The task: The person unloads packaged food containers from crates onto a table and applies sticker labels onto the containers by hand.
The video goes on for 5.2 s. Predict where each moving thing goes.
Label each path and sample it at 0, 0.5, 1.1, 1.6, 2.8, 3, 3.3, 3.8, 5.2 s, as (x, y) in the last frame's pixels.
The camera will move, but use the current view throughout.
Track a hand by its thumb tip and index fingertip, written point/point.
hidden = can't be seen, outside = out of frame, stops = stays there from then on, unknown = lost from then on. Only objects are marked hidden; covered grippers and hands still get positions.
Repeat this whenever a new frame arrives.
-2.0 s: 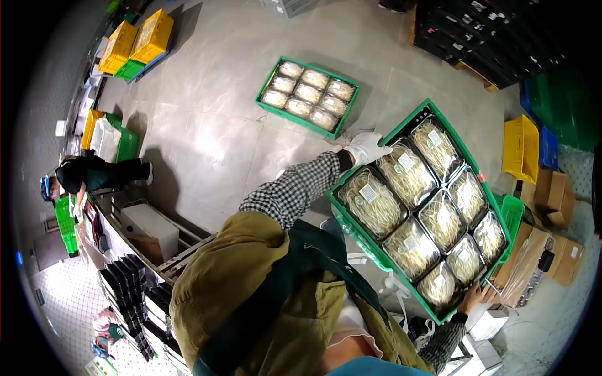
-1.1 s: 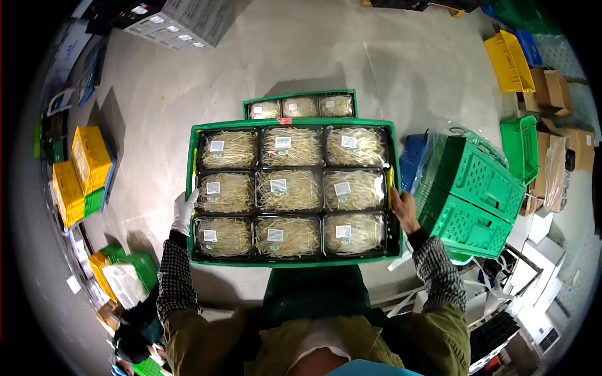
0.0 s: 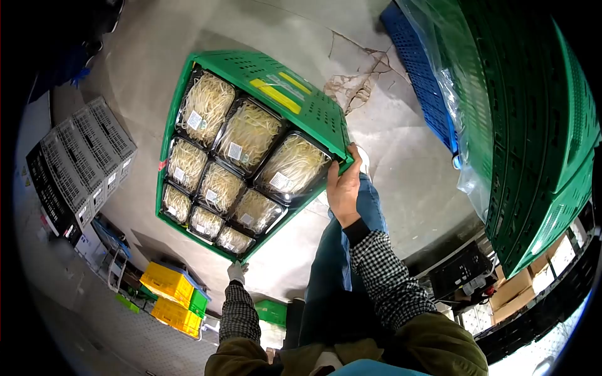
green crate of sprout trays: (240, 158) (233, 168) (220, 215) stops
left hand: (237, 259)/(240, 259) (236, 260)/(239, 260) outside unknown

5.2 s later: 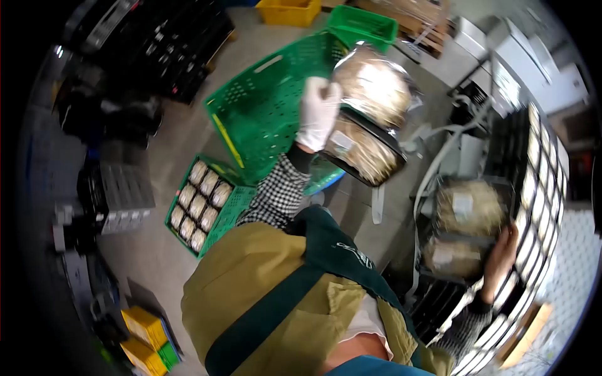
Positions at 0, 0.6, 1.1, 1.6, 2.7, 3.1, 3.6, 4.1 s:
pair of bean sprout trays: (369, 118) (263, 121) (252, 108) stops
pair of bean sprout trays: (466, 228) (297, 87) stops
pair of bean sprout trays: hidden hidden hidden (553, 200) (514, 196) (235, 102) (278, 116) (286, 124)
pair of bean sprout trays: hidden hidden hidden (447, 373) (520, 330) (358, 73) (330, 76) (330, 76)
left hand: (336, 85)/(328, 89) (248, 114)/(238, 120) (320, 87)/(322, 76) (546, 211)/(553, 207) (526, 168)/(524, 162) (212, 94)/(207, 97) (244, 108)/(242, 109) (249, 123)/(248, 124)
right hand: (505, 231)/(511, 222) (311, 67)/(312, 66) (436, 118)/(438, 109) outside (535, 328)/(537, 329) (367, 38)/(369, 37) (299, 80)/(300, 81) (319, 102)/(320, 98)

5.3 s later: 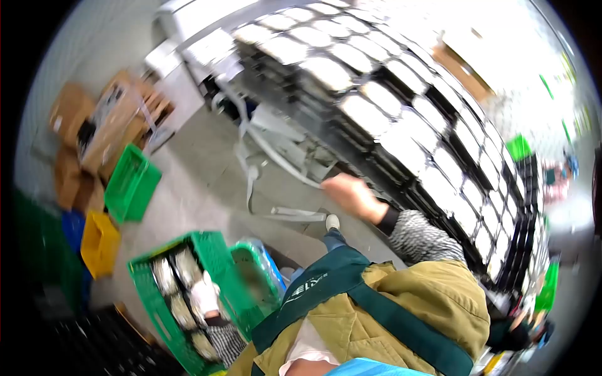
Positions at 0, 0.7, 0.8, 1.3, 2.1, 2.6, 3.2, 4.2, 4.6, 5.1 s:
pair of bean sprout trays: hidden (316, 34) (316, 35) (318, 92) (224, 361) (221, 362) hidden hidden (227, 365) (227, 365)
pair of bean sprout trays: hidden (494, 166) (495, 166) (510, 136) (217, 297) hidden hidden hidden hidden hidden
pair of bean sprout trays: hidden hidden hidden hidden hidden hidden (297, 26) (306, 32) (197, 232) (200, 326)
pair of bean sprout trays: hidden hidden hidden hidden hidden hidden hidden (494, 136) (352, 125) (175, 291)
left hand: (211, 274)/(218, 286) (350, 41)/(339, 39) (350, 40)/(341, 39) (293, 71)/(282, 67) outside (230, 375)/outside (267, 70)/(261, 53) (302, 11)/(293, 13) (167, 260)/(176, 264) (194, 343)/(199, 341)
right hand: (337, 196)/(329, 186) (506, 168)/(504, 173) (508, 168)/(506, 173) (526, 126)/(528, 124) (188, 285)/(191, 278) (238, 345)/(237, 344) (454, 111)/(453, 102) (509, 117)/(512, 117) (370, 84)/(366, 75) (152, 276)/(149, 272)

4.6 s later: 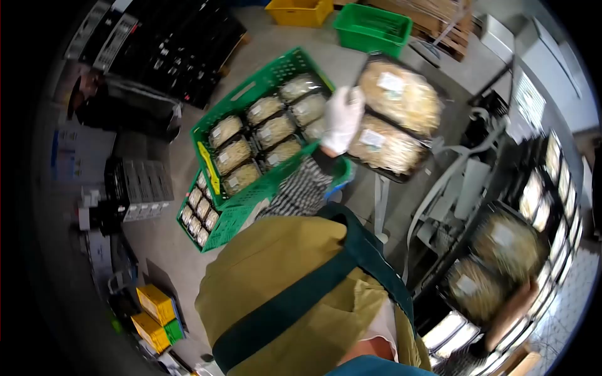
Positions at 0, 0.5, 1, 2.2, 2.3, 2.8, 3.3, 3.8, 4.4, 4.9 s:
pair of bean sprout trays: (393, 119) (264, 112) hidden hidden hidden hidden (261, 115) (261, 115) (261, 115) hidden
pair of bean sprout trays: (491, 266) (297, 84) hidden hidden hidden hidden (296, 90) (296, 90) hidden hidden
pair of bean sprout trays: hidden hidden hidden (526, 317) (527, 309) (521, 345) (346, 202) (263, 165) hidden hidden
pair of bean sprout trays: hidden hidden hidden outside outside outside outside (342, 137) (303, 85) (303, 85)
left hand: (360, 89)/(355, 99) (243, 109)/(247, 114) (354, 80)/(349, 65) (537, 319)/(542, 310) (541, 312)/(546, 304) (539, 346)/(545, 339) (316, 176)/(313, 169) (245, 157)/(247, 161) (193, 122)/(193, 125) (237, 120)/(226, 106)
right hand: (524, 286)/(530, 280) (310, 59)/(313, 56) (470, 258)/(477, 253) outside outside outside outside (335, 108)/(345, 103) (237, 123)/(243, 126) (391, 152)/(393, 146)

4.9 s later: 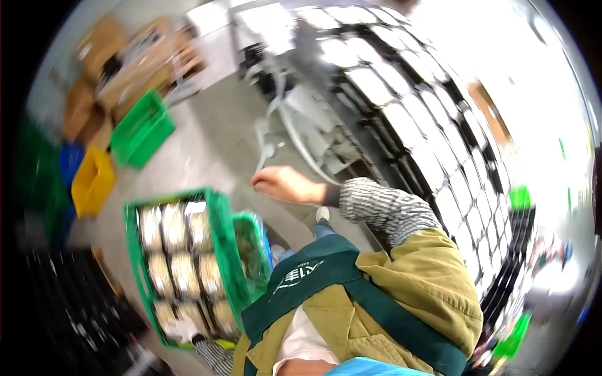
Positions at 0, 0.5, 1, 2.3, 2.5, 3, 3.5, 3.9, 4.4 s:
pair of bean sprout trays: hidden hidden (424, 33) (436, 77) (344, 120) (174, 284) hidden hidden hidden
pair of bean sprout trays: hidden (512, 162) (509, 157) (499, 137) (429, 124) (164, 240) hidden hidden hidden
pair of bean sprout trays: hidden hidden hidden hidden hidden hidden hidden (480, 114) (481, 136)
left hand: (180, 309)/(164, 313) (389, 46)/(390, 34) (437, 45)/(428, 41) (433, 60)/(425, 57) (311, 114)/(301, 113) (166, 303)/(167, 304) (156, 222)/(148, 224) (371, 25)/(368, 21) (400, 33)/(400, 33)
right hand: (264, 189)/(260, 183) (504, 165)/(510, 167) (506, 165)/(507, 162) (520, 136)/(523, 136) (458, 101)/(459, 95) (151, 213)/(150, 206) (375, 71)/(372, 64) (492, 119)/(496, 129) (493, 142)/(495, 137)

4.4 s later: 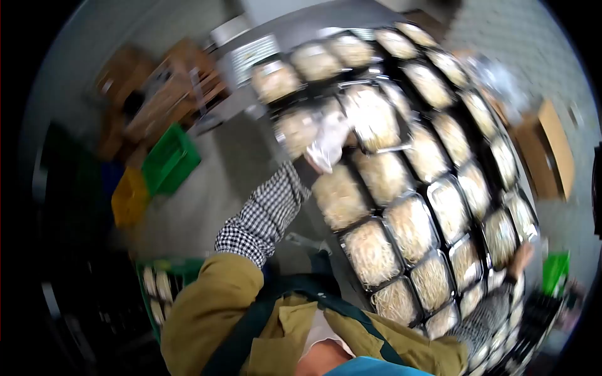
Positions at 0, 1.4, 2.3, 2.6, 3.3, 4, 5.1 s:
green folding crate: (165, 287) (175, 350) (205, 373) outside outside outside outside
pair of bean sprout trays: hidden (174, 335) (205, 374) outside outside outside outside
pair of bean sprout trays: hidden (164, 314) (172, 350) outside outside (212, 372) (208, 374)
bean sprout tray: (371, 117) (206, 368) outside outside outside outside outside
pair of bean sprout trays: (510, 227) (182, 358) hidden hidden hidden hidden hidden
left hand: (353, 122)/(357, 120) (197, 372)/outside outside outside outside outside outside
right hand: (521, 244)/(527, 237) (166, 308)/(163, 303) (165, 336)/(167, 329) outside outside/(217, 374) (223, 369)/(220, 367) (223, 372)/(219, 368)

